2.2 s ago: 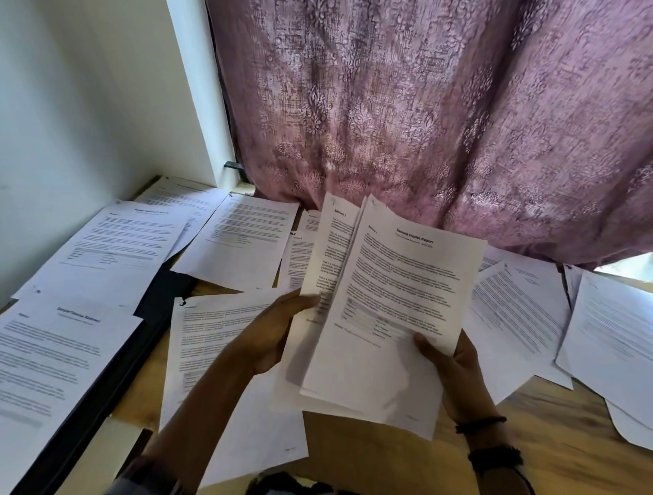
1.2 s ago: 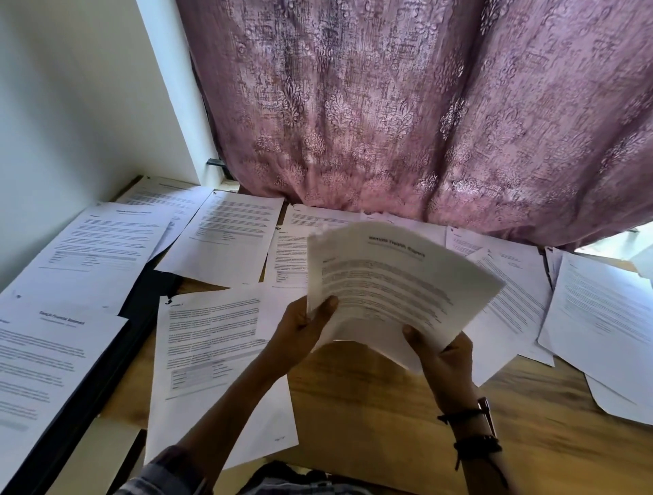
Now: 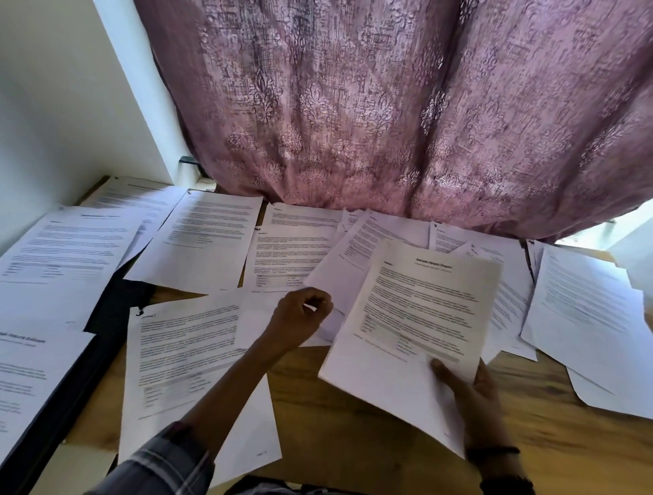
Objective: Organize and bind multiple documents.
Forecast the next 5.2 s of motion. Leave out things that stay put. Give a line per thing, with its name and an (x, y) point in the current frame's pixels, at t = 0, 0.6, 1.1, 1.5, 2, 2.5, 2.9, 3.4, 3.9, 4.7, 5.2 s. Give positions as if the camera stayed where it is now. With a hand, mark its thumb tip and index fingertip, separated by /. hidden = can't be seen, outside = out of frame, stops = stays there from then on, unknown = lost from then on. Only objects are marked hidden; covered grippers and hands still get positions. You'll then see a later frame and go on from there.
health report paper stack: (413, 337) (418, 347) (397, 354) (391, 350) (377, 320) (403, 286) (383, 302) (342, 310) (351, 324) (349, 331) (360, 346)
printed white sheet: (355, 260) (366, 259) (325, 316) (320, 322) hidden hidden hidden hidden hidden hidden hidden
printed white sheet: (500, 301) (500, 301) (500, 301) (500, 301) (500, 301) (500, 301) (500, 301) (500, 301) (501, 330) (506, 343) (510, 367)
small blue and silver stapler: (475, 427) (475, 427) (475, 427) (475, 427) (475, 427) (475, 427) (475, 427) (467, 424) (473, 448) stops
left hand: (331, 304)/(328, 299) (326, 275)/(318, 266) (305, 328)/(302, 315) (312, 322)/(325, 316) (346, 323)/(348, 308) (343, 289)/(360, 268) (340, 307)/(343, 288) (312, 311)/(313, 291) (323, 324)/(321, 303) (318, 322)/(315, 298) (333, 327)/(322, 307)
right hand: (434, 366)/(442, 348) (442, 376)/(448, 360) (423, 376)/(430, 360) (421, 377)/(425, 356) (406, 360)/(406, 336) (413, 328)/(422, 311) (397, 348)/(408, 320) (450, 434)/(462, 400) (454, 334)/(510, 349) (467, 359)/(469, 333) (446, 378)/(433, 324)

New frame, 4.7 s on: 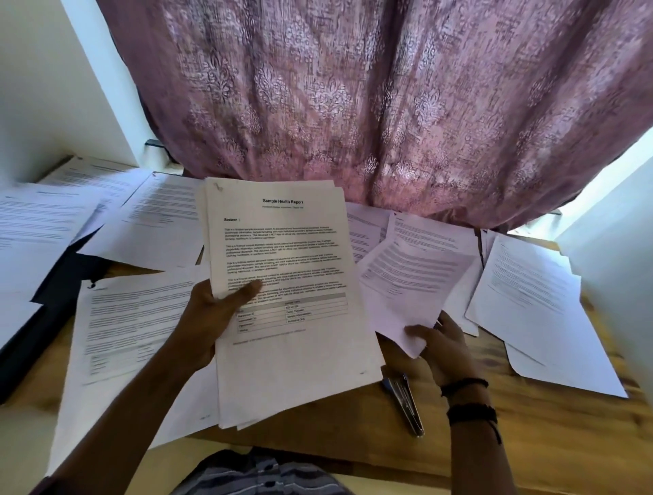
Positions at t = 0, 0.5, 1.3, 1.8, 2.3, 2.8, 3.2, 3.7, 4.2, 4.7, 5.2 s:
health report paper stack: (288, 296) (296, 308) (316, 263) (332, 273) (377, 315) (381, 329) (363, 320) (314, 318) (312, 252) (302, 271) (259, 279)
printed white sheet: (408, 291) (382, 289) hidden hidden hidden hidden hidden hidden hidden hidden hidden
printed white sheet: (525, 296) (525, 296) (525, 296) (525, 296) (525, 296) (529, 296) (498, 282) (396, 283) hidden hidden hidden
left hand: (257, 286)/(257, 265) (265, 285)/(265, 275) (272, 258)/(267, 236) (304, 269)/(307, 247) (351, 297)/(352, 282) (354, 307)/(351, 296) (336, 300)/(326, 286) (282, 291)/(278, 281) (268, 256)/(269, 232) (267, 277)/(264, 254) (220, 279)/(220, 259)
right hand: (407, 330)/(411, 307) (376, 339)/(371, 292) (348, 283)/(360, 260) (381, 296)/(380, 285) (540, 331)/(578, 344) (531, 337)/(564, 348) (522, 319)/(535, 306) (403, 338)/(401, 312) (348, 291)/(356, 271) (327, 314)/(336, 289) (309, 295)/(302, 294)

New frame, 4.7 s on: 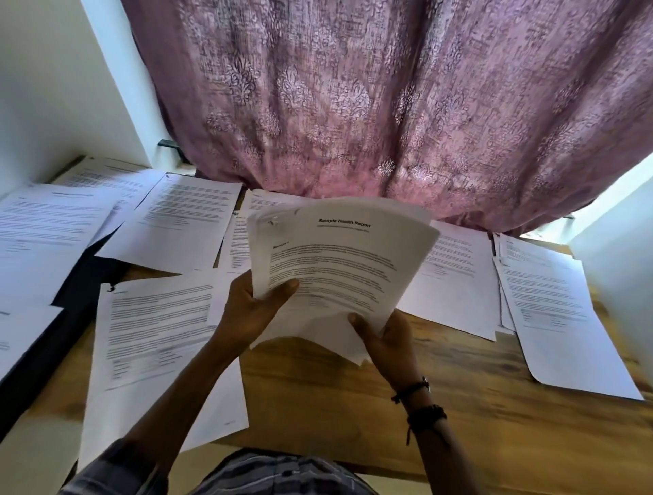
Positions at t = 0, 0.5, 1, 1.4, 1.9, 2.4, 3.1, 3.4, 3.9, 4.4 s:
health report paper stack: (329, 278) (285, 285) (78, 286) (33, 328) (41, 325) (233, 299) (301, 279) (326, 255) (324, 280) (326, 272)
printed white sheet: (165, 359) (165, 359) (175, 415) (185, 416) (207, 426) (329, 240) (391, 286) hidden hidden hidden
left hand: (295, 284)/(291, 260) (247, 285)/(246, 265) (45, 295)/(39, 276) outside outside (191, 292)/(191, 270) (269, 270)/(266, 249) (285, 265)/(273, 236) (288, 286)/(279, 260) (284, 283)/(280, 259)
right hand: (352, 320)/(361, 295) (335, 301)/(326, 299) (190, 387)/(243, 350) (203, 367)/(235, 350) (212, 375)/(212, 359) (330, 305)/(334, 260) (378, 295)/(370, 271) (362, 300)/(371, 271) (359, 314)/(373, 283) (354, 304)/(373, 278)

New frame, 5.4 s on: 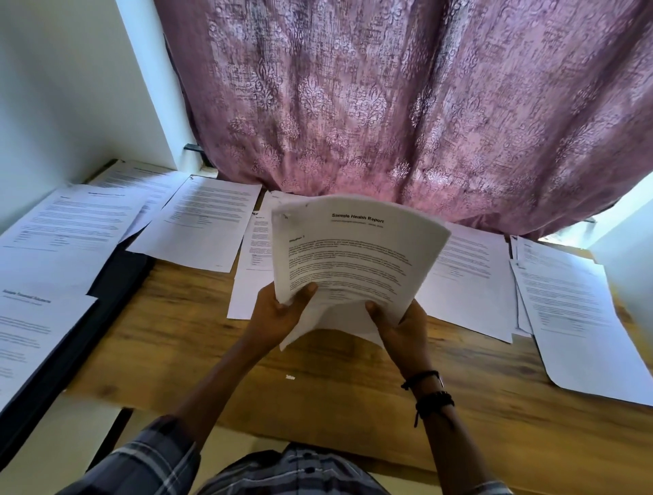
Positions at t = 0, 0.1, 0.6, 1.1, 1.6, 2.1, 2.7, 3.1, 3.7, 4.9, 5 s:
health report paper stack: (349, 267) (348, 269) (323, 295) (356, 297) (352, 283) (351, 285) (340, 295) (333, 305) (343, 314) stops
small blue and silver stapler: (440, 382) (440, 382) (440, 382) (440, 382) (440, 382) (440, 382) (440, 382) (440, 382) (440, 382) (338, 415) (336, 411)
left hand: (314, 289)/(312, 266) (314, 286)/(313, 268) (300, 293)/(293, 296) (250, 235)/(285, 245) (299, 277)/(296, 263) (303, 289)/(298, 276) (292, 290)/(289, 280) (299, 309)/(294, 309) (310, 365)/(306, 349) (318, 374)/(310, 355) (318, 373)/(309, 355)
right hand: (369, 307)/(381, 287) (373, 304)/(382, 286) (387, 328)/(376, 310) (426, 319)/(428, 288) (415, 311)/(428, 294) (406, 313)/(414, 299) (423, 302)/(419, 295) (374, 328)/(371, 319) (371, 338)/(375, 331) (331, 380)/(322, 400) (330, 374)/(316, 395)

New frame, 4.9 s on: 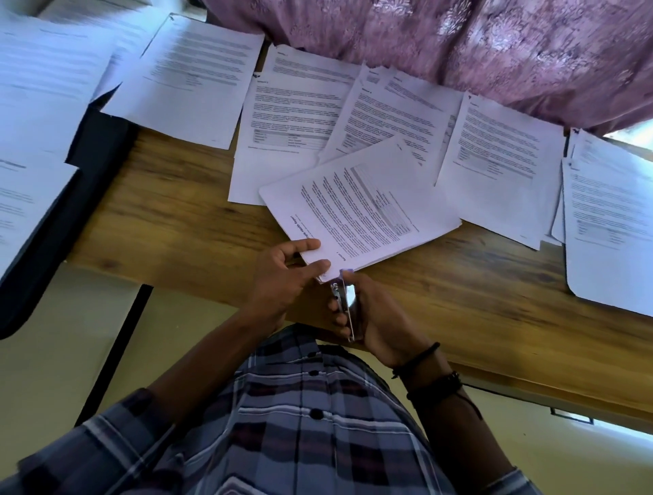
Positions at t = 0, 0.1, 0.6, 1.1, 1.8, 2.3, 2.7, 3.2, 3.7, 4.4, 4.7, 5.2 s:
health report paper stack: (357, 209) (355, 208) (356, 206) (356, 209) (344, 211) (351, 202) (349, 197) (336, 162) (253, 104) (11, 224) outside outside
small blue and silver stapler: (347, 306) (345, 303) (340, 290) (337, 281) (328, 289) (363, 284) (430, 277) stops
education transcript title sheet: (43, 87) (43, 87) (43, 87) (43, 87) (43, 87) (43, 87) (43, 87) (43, 87) (43, 87) (43, 87) (43, 87) (29, 81)
left hand: (327, 265)/(319, 245) (327, 264)/(317, 245) (326, 264)/(317, 242) (324, 257)/(318, 240) (325, 240)/(325, 234) (308, 234)/(304, 224) (297, 210)/(286, 200) (303, 116)/(295, 95) outside outside outside (77, 132)/(33, 113)
right hand: (340, 272)/(330, 290) (340, 266)/(324, 285) (335, 258)/(317, 276) (328, 249)/(318, 248) (316, 251)/(305, 253) (354, 268)/(349, 281) (415, 266)/(428, 279) (411, 207)/(449, 187) (304, 139)/(303, 121) (18, 235)/(21, 217) (15, 252)/(24, 250) (79, 169)/(117, 166)

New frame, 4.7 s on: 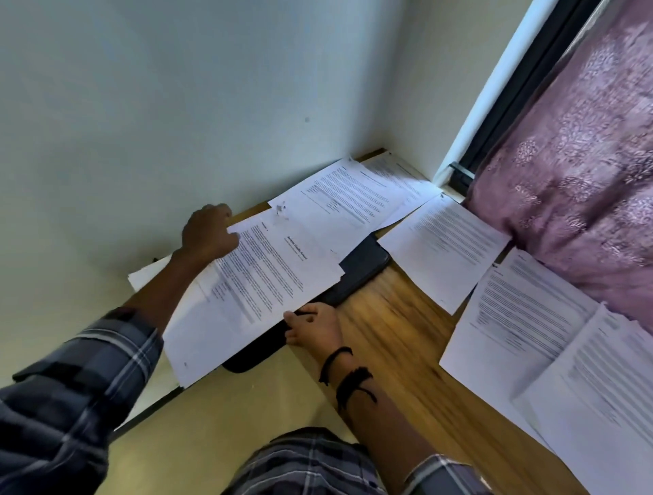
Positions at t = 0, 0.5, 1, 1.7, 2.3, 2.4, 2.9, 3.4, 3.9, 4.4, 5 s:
health report paper stack: (245, 291) (225, 275) stops
education transcript title sheet: (339, 204) (341, 200) (431, 185) (490, 367) (506, 348) (498, 329) (401, 274) (365, 252) (378, 257) (383, 265) (461, 327)
printed white sheet: (445, 248) (445, 248) (445, 248) (445, 248) (445, 248) (445, 248) (445, 248) (447, 250) (451, 248) (465, 263) (556, 372)
left hand: (237, 237)/(227, 221) (360, 250)/(339, 224) (414, 246)/(414, 235) (472, 311)/(455, 320) (481, 331)/(474, 326) (467, 309)/(464, 301) (381, 255)/(373, 247) (345, 231)/(333, 224) (357, 235)/(346, 225) (359, 244)/(352, 239) (435, 295)/(438, 292)
right hand: (287, 317)/(294, 321) (362, 287)/(377, 291) (457, 258)/(447, 261) (563, 377)/(561, 350) (589, 369)/(582, 336) (578, 365)/(579, 339) (470, 311)/(475, 298) (432, 295)/(440, 294) (434, 294)/(466, 293) (457, 301)/(483, 292) (533, 417)/(557, 380)

